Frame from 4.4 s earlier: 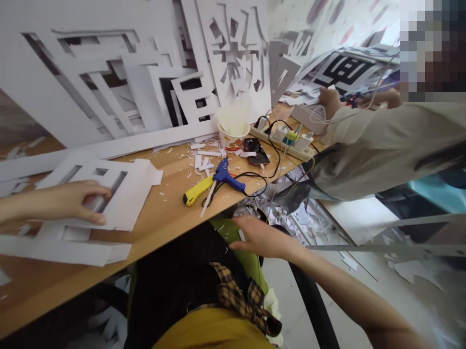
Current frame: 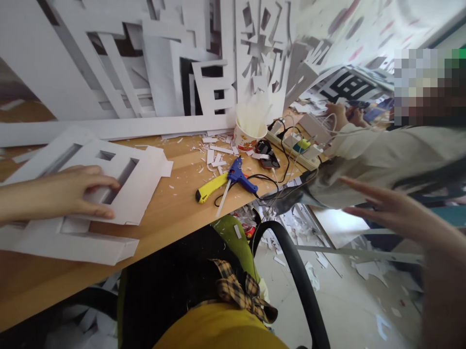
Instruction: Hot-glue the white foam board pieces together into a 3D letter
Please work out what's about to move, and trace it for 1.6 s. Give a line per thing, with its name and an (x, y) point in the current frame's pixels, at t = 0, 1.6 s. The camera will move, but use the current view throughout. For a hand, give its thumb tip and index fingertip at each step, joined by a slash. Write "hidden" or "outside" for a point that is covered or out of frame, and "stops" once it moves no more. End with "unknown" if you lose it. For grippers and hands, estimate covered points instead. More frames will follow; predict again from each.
left hand: (115, 207)/(113, 190) (125, 206)/(128, 187)

